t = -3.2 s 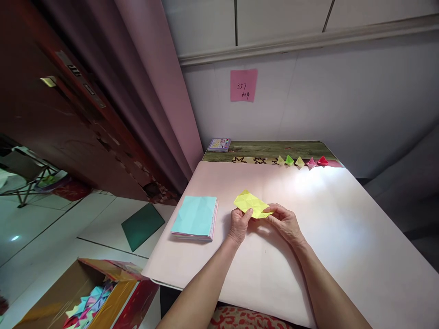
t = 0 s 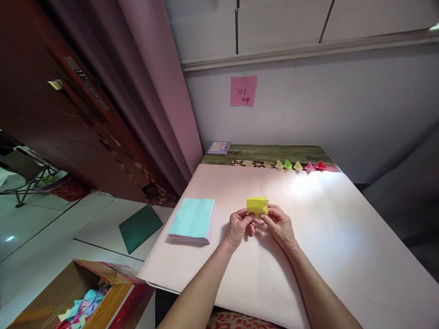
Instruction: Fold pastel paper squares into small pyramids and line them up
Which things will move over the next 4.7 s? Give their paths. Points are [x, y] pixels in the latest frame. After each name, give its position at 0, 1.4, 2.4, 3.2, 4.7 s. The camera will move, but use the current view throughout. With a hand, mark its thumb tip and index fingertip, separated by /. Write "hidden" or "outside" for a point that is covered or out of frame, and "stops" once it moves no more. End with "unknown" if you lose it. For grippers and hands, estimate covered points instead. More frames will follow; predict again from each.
yellow origami paper: [257, 206] [253, 207] [258, 214] [263, 221] [267, 221]
left hand: [255, 214]/[257, 214] [254, 215]/[251, 211] [254, 214]/[255, 215] [258, 219]/[257, 219] [264, 229]/[263, 221]

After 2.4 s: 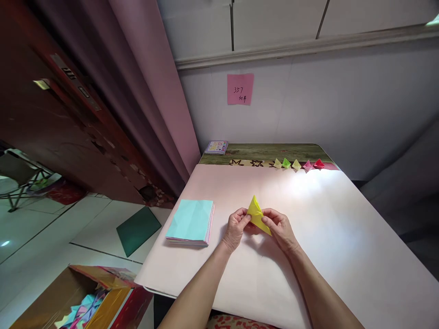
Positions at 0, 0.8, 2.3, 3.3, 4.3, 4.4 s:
yellow origami paper: [257, 215] [262, 221] [266, 221] [260, 223] [258, 220] [258, 220]
left hand: [253, 215]/[253, 216] [257, 220]/[256, 219] [263, 230]/[262, 221] [257, 222]/[254, 222] stops
right hand: [263, 217]/[259, 216] [265, 214]/[262, 214] [264, 223]/[262, 215] [260, 219]/[258, 221] [260, 218]/[262, 208] [260, 218]/[262, 209]

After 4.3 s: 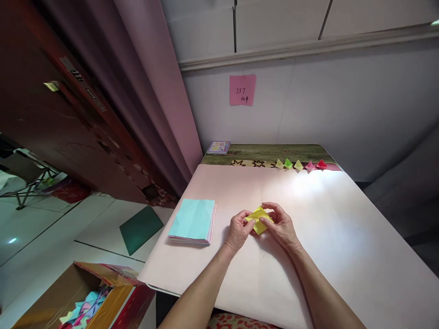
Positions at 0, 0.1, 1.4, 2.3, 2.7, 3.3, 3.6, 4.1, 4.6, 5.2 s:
left hand: [258, 221]/[256, 218] [258, 221]/[256, 218] [256, 221]/[253, 218] [259, 222]/[254, 213] [260, 223]/[251, 203] [260, 223]/[256, 221] [261, 225]/[256, 223] [254, 216]/[253, 220] [256, 218]/[253, 218] [258, 221]/[254, 222]
right hand: [262, 218]/[263, 207] [262, 218]/[263, 208] [262, 218]/[262, 214] [261, 219]/[260, 217] [259, 220]/[256, 210] [257, 220]/[254, 211] [258, 220]/[253, 215] [257, 220]/[258, 225] [260, 217]/[260, 223] [261, 216]/[261, 222]

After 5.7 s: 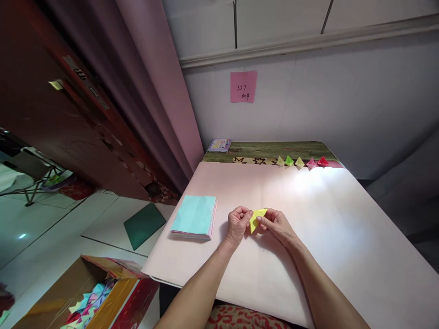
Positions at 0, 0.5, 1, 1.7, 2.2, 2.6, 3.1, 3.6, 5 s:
yellow origami paper: [257, 218] [260, 210] [260, 215] [260, 215] [258, 213] [253, 209] [253, 216] [255, 216] [252, 212]
left hand: [253, 212]/[250, 217] [258, 215]/[257, 216] [254, 213]/[254, 212] [258, 216]/[256, 217] [256, 216]/[255, 215] [255, 214]/[255, 209] stops

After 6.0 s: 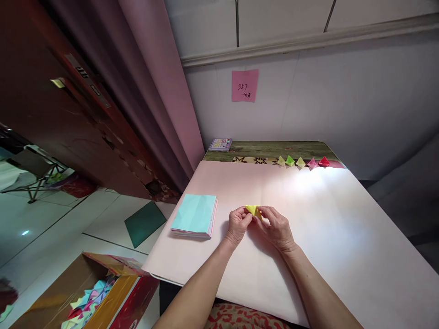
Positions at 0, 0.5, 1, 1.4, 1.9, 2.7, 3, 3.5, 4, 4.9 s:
yellow origami paper: [252, 210] [256, 212] [259, 205] [268, 201] [270, 202] [273, 211] [272, 199] [269, 203] [265, 195] [272, 197]
left hand: [254, 215]/[257, 212] [253, 218]/[256, 219] [261, 211]/[264, 203] [267, 207]/[270, 195] [270, 199]/[271, 196] [269, 210]/[273, 207] [267, 195]/[266, 192] [275, 200]/[274, 207] [266, 190]/[261, 195] [272, 211]/[274, 194]
right hand: [259, 216]/[256, 211] [261, 216]/[256, 207] [267, 210]/[263, 203] [279, 204]/[272, 196] [280, 207]/[274, 199] [275, 196]/[273, 206] [277, 185]/[274, 197] [268, 188]/[274, 202] [272, 195]/[271, 193] [275, 205]/[275, 193]

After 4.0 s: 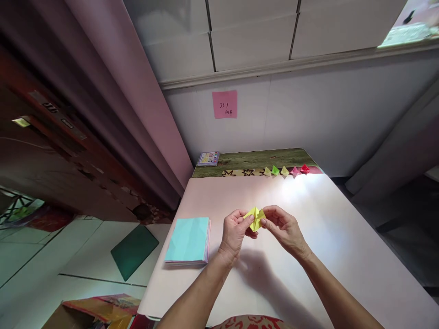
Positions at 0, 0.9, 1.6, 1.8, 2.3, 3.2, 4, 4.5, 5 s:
yellow origami paper: [255, 218] [262, 221] [259, 225] [260, 227] [258, 229] [259, 224] [257, 224] stops
left hand: [256, 214]/[252, 217] [263, 237]/[263, 218] [259, 228]/[260, 225] [260, 227]/[259, 226] [254, 224]/[252, 220] [257, 225]/[255, 217] [261, 226]/[259, 228] [263, 227]/[260, 233] [258, 225]/[260, 226]
right hand: [262, 219]/[260, 215] [265, 230]/[264, 215] [264, 227]/[260, 226] [265, 225]/[262, 226] [262, 222]/[262, 219] [262, 228]/[259, 217] [259, 225]/[258, 227] [262, 222]/[260, 224] [263, 226]/[261, 225]

